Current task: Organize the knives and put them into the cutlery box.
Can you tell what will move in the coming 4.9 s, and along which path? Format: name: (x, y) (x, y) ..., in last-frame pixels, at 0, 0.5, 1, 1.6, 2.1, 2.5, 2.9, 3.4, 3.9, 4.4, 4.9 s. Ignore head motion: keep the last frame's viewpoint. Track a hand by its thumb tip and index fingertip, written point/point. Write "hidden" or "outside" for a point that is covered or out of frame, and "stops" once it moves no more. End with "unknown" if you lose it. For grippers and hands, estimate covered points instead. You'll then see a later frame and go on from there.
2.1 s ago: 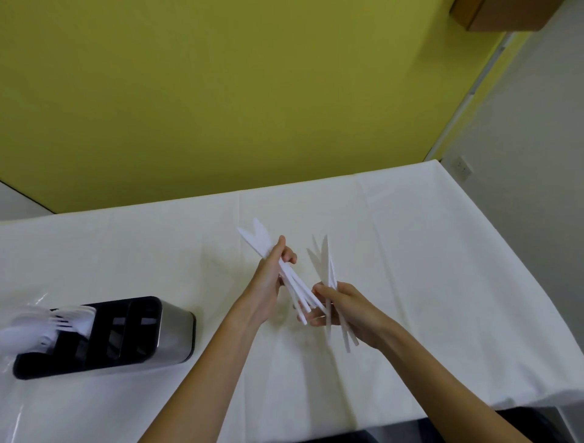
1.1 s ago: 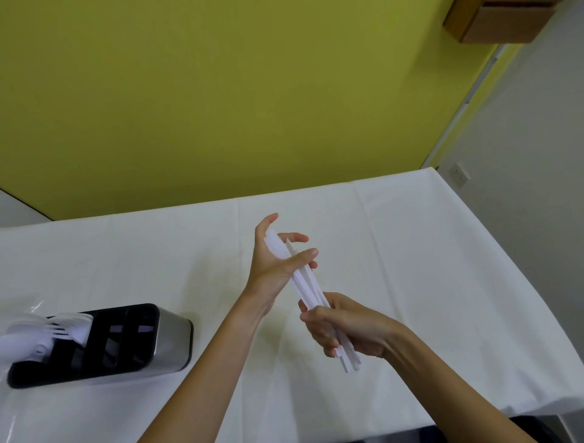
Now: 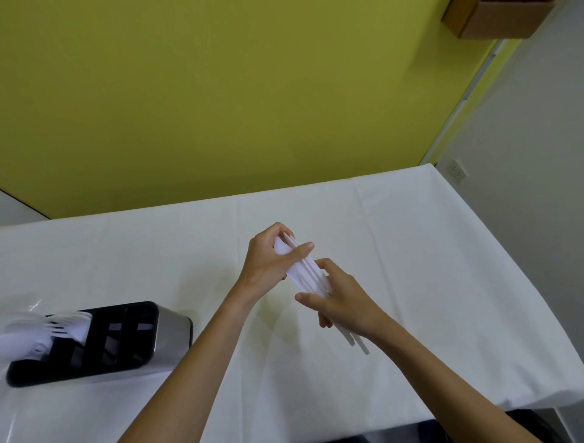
bunch of white plastic knives: (316, 287) (320, 296) (347, 255) (345, 255) (255, 231) (162, 270) (152, 304) (138, 304) (124, 221) stops
steel and black cutlery box: (104, 344) (104, 344) (104, 344) (104, 344) (104, 344) (104, 344) (104, 344) (104, 344) (104, 344) (111, 331) (128, 253)
left hand: (313, 242)/(295, 244) (319, 241)/(298, 249) (266, 234)/(293, 238) (257, 242)/(293, 229) outside/(38, 185) outside outside/(44, 308) outside/(53, 313) outside/(54, 312) (30, 326)/(71, 314) (66, 242)/(92, 241)
right hand: (295, 292)/(304, 275) (300, 297)/(327, 300) (332, 242)/(335, 258) (326, 242)/(323, 261) (211, 228)/(209, 253) (85, 286)/(103, 311) (84, 330)/(109, 333) (87, 321)/(73, 272) (73, 307)/(81, 272) (158, 303)/(168, 294) (159, 225)/(177, 226)

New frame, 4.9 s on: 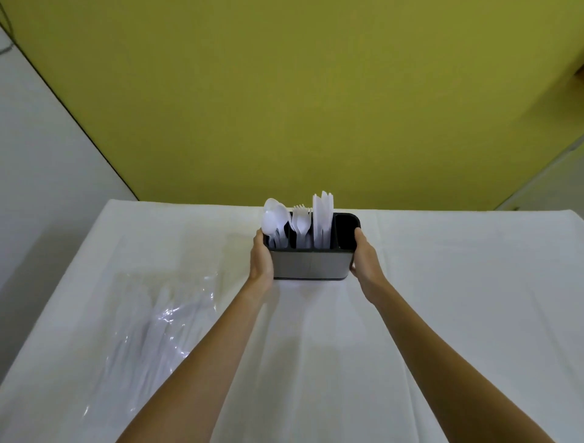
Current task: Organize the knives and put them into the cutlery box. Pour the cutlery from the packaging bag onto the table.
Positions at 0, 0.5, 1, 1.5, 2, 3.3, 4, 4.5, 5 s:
clear plastic packaging bag: (153, 352) (153, 352) (167, 355) (211, 365) (292, 372) (353, 360) (378, 386) (355, 368) (361, 362)
left hand: (265, 229)/(287, 232) (211, 261)/(220, 250) (137, 358)/(123, 352) (189, 369)/(171, 355) (278, 351)/(285, 361) (346, 322)/(351, 342) (467, 366)/(452, 382) (262, 338)/(237, 338) (280, 337)/(263, 341)
right hand: (355, 228)/(344, 231) (371, 279)/(363, 276) (215, 334)/(224, 321) (255, 356)/(260, 361) (354, 349)/(351, 346) (445, 359)/(446, 370) (409, 386)/(392, 371) (358, 333)/(357, 349) (338, 354)/(321, 342)

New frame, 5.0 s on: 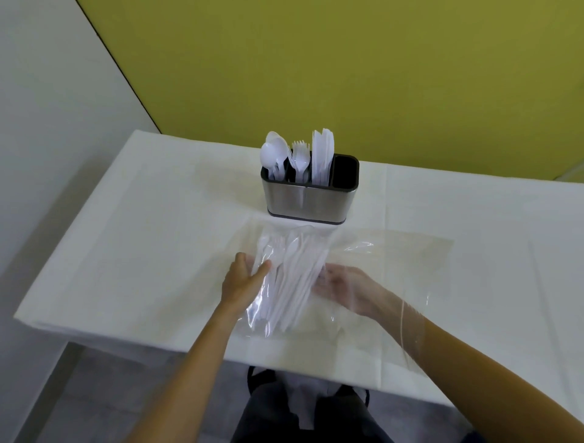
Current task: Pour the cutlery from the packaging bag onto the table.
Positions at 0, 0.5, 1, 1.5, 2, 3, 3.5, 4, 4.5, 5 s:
clear plastic packaging bag: (338, 292) (330, 294) (327, 289) (320, 279) (324, 282) (325, 280) (326, 279) (319, 283) (329, 289) (330, 289)
bunch of mixed white plastic cutlery: (304, 279) (304, 284) (320, 283) (367, 281) (409, 308) (468, 296) (479, 295) (490, 296) stops
left hand: (269, 261)/(254, 264) (272, 268)/(257, 252) (267, 270)/(254, 254) (262, 262)/(247, 247) (265, 256)/(249, 245) (267, 260)/(248, 245) (269, 260)/(250, 248) (273, 264)/(244, 244) (275, 268)/(273, 266) (271, 268)/(266, 267)
right hand: (317, 281)/(305, 271) (287, 275)/(284, 268) (304, 267)/(301, 270) (357, 262)/(353, 267) (389, 295)/(384, 286) (446, 274)/(477, 270) (448, 294)/(461, 268) (405, 292)/(399, 291) (326, 291)/(327, 291) (297, 282)/(293, 283)

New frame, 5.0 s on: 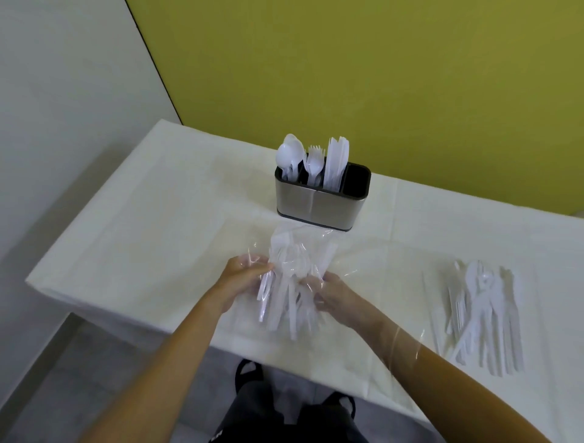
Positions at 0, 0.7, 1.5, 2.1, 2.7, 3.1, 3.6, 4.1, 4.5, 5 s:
clear plastic packaging bag: (328, 292) (319, 293) (314, 288) (313, 290) (318, 299) (335, 297) (352, 302) (308, 294) (298, 289) (293, 289)
handful of white plastic cutlery: (308, 288) (358, 312) (495, 319) hidden hidden hidden hidden hidden hidden hidden
handful of white plastic forks and spoons: hidden (298, 286) (298, 286) (298, 286) (298, 286) (324, 301) (340, 296) (382, 306) (449, 319) (441, 310)
left hand: (273, 265)/(269, 263) (264, 264)/(261, 260) (265, 266)/(262, 263) (267, 260)/(264, 260) (278, 256)/(281, 259) (289, 246)/(288, 251) (292, 243)/(292, 249) (250, 249)/(249, 250) (239, 252)/(237, 252) (245, 254)/(221, 239)
right hand: (297, 281)/(294, 282) (341, 295)/(338, 298) (482, 314)/(482, 321) (435, 313)/(432, 304) (345, 306)/(329, 292) (322, 291)/(324, 295) (330, 284)/(311, 270) (351, 282)/(355, 289) (419, 312)/(430, 320) (429, 309)/(451, 276)

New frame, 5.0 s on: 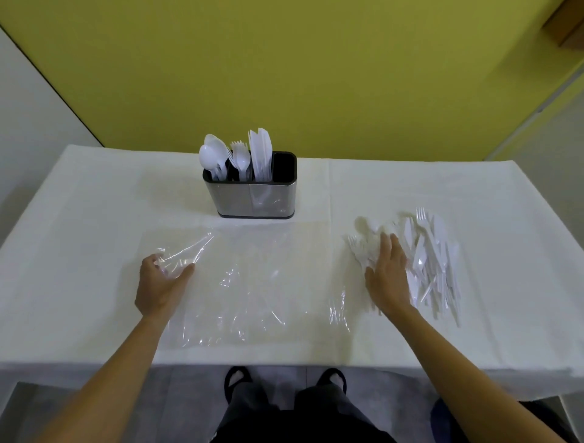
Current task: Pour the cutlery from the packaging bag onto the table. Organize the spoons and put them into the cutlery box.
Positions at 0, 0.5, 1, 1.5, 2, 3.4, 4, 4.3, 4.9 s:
clear plastic packaging bag: (251, 285) (253, 286) (251, 287) (249, 290) (205, 291) (113, 260) (86, 266) stops
left hand: (193, 264)/(164, 255) (192, 264)/(164, 256) (222, 275)/(189, 249) (209, 283)/(185, 255) (168, 253)/(188, 254) (62, 258)/(49, 241) (135, 236)/(125, 218) (190, 197)/(189, 190) (204, 176)/(226, 185)
right hand: (375, 269)/(386, 234) (353, 263)/(369, 238) (310, 284)/(334, 269) (316, 276)/(316, 282) (223, 244)/(201, 266) (112, 285)/(122, 248) (171, 270)/(187, 235) (287, 223)/(302, 211) (291, 183)/(291, 181)

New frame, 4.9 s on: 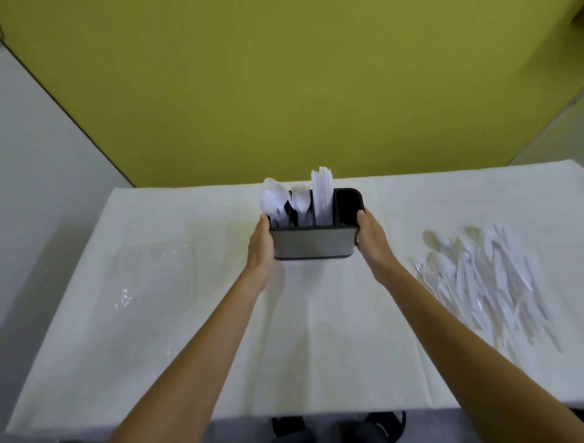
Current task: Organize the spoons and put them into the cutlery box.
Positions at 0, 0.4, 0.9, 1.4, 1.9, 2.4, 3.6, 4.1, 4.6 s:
steel and black cutlery box: (314, 227) (316, 269) (311, 271) stops
white plastic spoon: (452, 283) (452, 283) (452, 283) (452, 283) (444, 284) (437, 284) (412, 257) (417, 276) (423, 275)
white plastic spoon: hidden hidden hidden (471, 268) (471, 268) (465, 266) (458, 261) (486, 260) (504, 273)
left hand: (266, 212)/(285, 218) (262, 260)/(285, 268) (258, 255)/(260, 247) (431, 226)/(420, 203) (459, 262)/(442, 257) (435, 261)/(432, 261) (418, 234)/(419, 237) (419, 241)/(421, 242) (446, 239)/(436, 249)
right hand: (359, 211)/(349, 208) (366, 254)/(360, 241) (374, 261)/(371, 247) (489, 296)/(477, 284) (507, 268)/(495, 262) (468, 258)/(470, 262) (451, 243)/(459, 253) (487, 250)/(484, 256) (496, 263)/(502, 278)

